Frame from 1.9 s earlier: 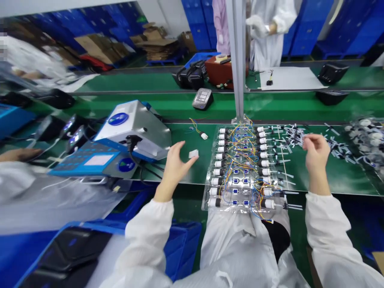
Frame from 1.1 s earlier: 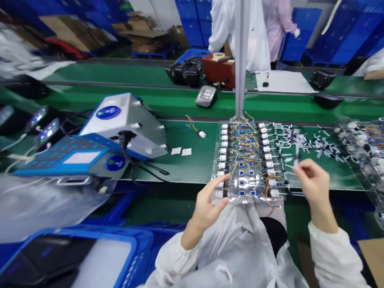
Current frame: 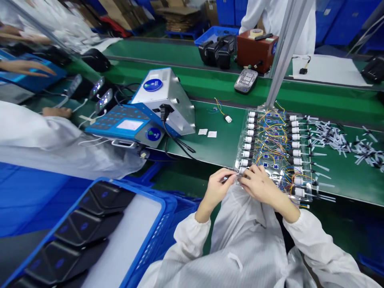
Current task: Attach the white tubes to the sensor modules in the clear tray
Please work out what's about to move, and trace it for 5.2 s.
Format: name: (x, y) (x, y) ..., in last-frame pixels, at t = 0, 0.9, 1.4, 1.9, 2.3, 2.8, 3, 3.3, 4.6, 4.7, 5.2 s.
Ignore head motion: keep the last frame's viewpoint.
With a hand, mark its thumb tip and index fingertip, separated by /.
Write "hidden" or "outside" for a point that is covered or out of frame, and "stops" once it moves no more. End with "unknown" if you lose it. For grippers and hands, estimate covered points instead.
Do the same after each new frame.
white tube with black connector: hidden hidden hidden hidden hidden hidden hidden (318, 144) (225, 168) (226, 167) (228, 168)
white cylindrical module with wires: (251, 173) (251, 173) (251, 173) (251, 173) (251, 173) (251, 173) (251, 173) (251, 173) (239, 166) (239, 166) (247, 169)
left hand: (235, 176)/(237, 175) (239, 176)/(239, 177) (239, 178)/(240, 177) (240, 178)/(240, 178) (239, 180)/(241, 178) (239, 181)/(240, 181) (238, 182)/(239, 181) (239, 201)/(240, 174) (235, 170)/(233, 159) (236, 169)/(236, 166) (239, 168)/(239, 167)
right hand: (242, 184)/(241, 182) (247, 182)/(246, 175) (247, 183)/(245, 176) (246, 183)/(242, 178) (246, 184)/(243, 179) (245, 186)/(242, 180) (298, 169)/(295, 161) (321, 145)/(317, 144) (245, 174)/(239, 172) (245, 174)/(238, 172) (246, 174)/(243, 167)

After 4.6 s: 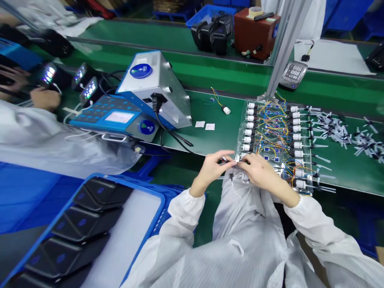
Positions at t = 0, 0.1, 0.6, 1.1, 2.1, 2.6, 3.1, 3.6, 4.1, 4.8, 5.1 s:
white tube with black connector: (225, 161) (226, 160) (228, 161) (229, 162) (231, 164) (229, 164) (230, 164) stops
white tube with black connector: hidden hidden hidden hidden hidden hidden hidden hidden (341, 134) (258, 152) (227, 139)
white cylindrical module with wires: (239, 159) (239, 159) (248, 163) (244, 163) (245, 166) (245, 166) (244, 168) (241, 169) (246, 167) stops
left hand: (235, 163)/(234, 152) (236, 162)/(236, 159) (239, 161)/(239, 160) (239, 161)/(239, 162) (240, 164)/(241, 164) (240, 165)/(240, 164) (240, 166)/(240, 167) (240, 168)/(239, 169) (228, 160)/(231, 158) (261, 165)/(260, 143) (232, 144)/(233, 134)
right hand: (246, 167)/(239, 165) (245, 167)/(238, 165) (246, 167)/(244, 160) (244, 167)/(240, 158) (243, 169)/(239, 161) (243, 169)/(240, 161) (243, 171)/(239, 164) (242, 172)/(239, 168) (341, 136)/(341, 134) (261, 164)/(260, 167) (246, 156)/(243, 158)

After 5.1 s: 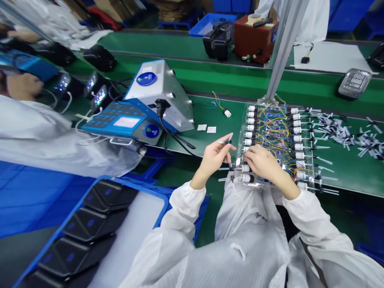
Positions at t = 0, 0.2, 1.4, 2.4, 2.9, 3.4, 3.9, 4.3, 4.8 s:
white tube with black connector: (227, 142) (229, 148) (232, 155) (233, 158) (233, 157) (233, 160) stops
white cylindrical module with wires: (239, 161) (240, 160) (250, 156) (247, 160) (247, 160) (246, 162) (246, 161) (248, 160) (249, 160)
left hand: (232, 146)/(233, 137) (235, 149)/(236, 146) (241, 154)/(242, 154) (243, 157)/(243, 158) (242, 158)/(243, 158) (243, 160)/(244, 161) (243, 160)/(244, 160) (243, 163)/(244, 159) (235, 153)/(235, 148)
right hand: (246, 159)/(244, 160) (248, 160)/(243, 160) (249, 158)/(246, 153) (246, 161)/(241, 155) (246, 161)/(241, 155) (247, 163)/(242, 158) (246, 163)/(240, 159) (338, 136)/(334, 134) (336, 141)/(336, 141)

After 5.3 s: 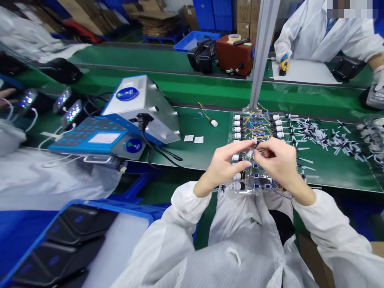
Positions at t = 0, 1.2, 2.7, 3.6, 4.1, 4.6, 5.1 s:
white tube with black connector: (253, 147) (220, 150) (223, 153) stops
left hand: (249, 160)/(251, 142) (231, 152)/(232, 151) (232, 154)/(232, 155) stops
right hand: (258, 149)/(258, 151) (237, 156)/(232, 152) (236, 157)/(230, 152) (236, 158)/(231, 153) stops

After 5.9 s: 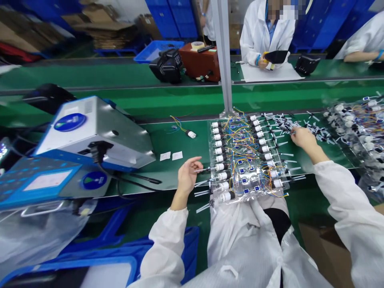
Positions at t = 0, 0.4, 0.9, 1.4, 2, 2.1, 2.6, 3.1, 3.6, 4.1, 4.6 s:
white tube with black connector: (292, 131) (311, 115) (212, 151) (200, 156) (198, 156) (201, 156) (200, 156) (202, 158) (202, 159) (202, 162) (203, 162)
left hand: (187, 162)/(200, 158) (183, 160)/(192, 157) (220, 161)/(220, 151) (211, 157)/(210, 153) (210, 156)/(206, 155) (211, 156)/(206, 156) (212, 155)/(206, 156) (213, 155)/(207, 157) (213, 158)/(208, 159) (213, 159)/(209, 160) (215, 159)/(211, 160)
right hand: (293, 134)/(293, 131) (308, 119)/(307, 120) (217, 147)/(215, 147) (222, 159)/(216, 159) (217, 157)/(215, 153) (218, 156)/(216, 151) (217, 158)/(214, 153) (217, 157)/(214, 153) (217, 159)/(214, 156) stops

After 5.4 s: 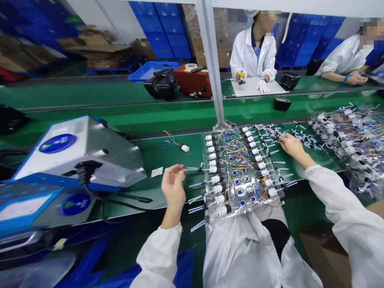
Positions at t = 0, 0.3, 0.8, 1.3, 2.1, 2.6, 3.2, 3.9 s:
white tube with black connector: (280, 139) (288, 131) (205, 150) (197, 157) (198, 161) stops
left hand: (184, 170)/(180, 166) (176, 170)/(173, 166) (215, 153)/(213, 144) (206, 157)/(202, 156) (207, 159)/(203, 157) (208, 160)/(205, 160) stops
right hand: (282, 142)/(281, 140) (286, 132)/(287, 132) (209, 146)/(213, 145) (215, 162)/(210, 164) (210, 161)/(207, 157) stops

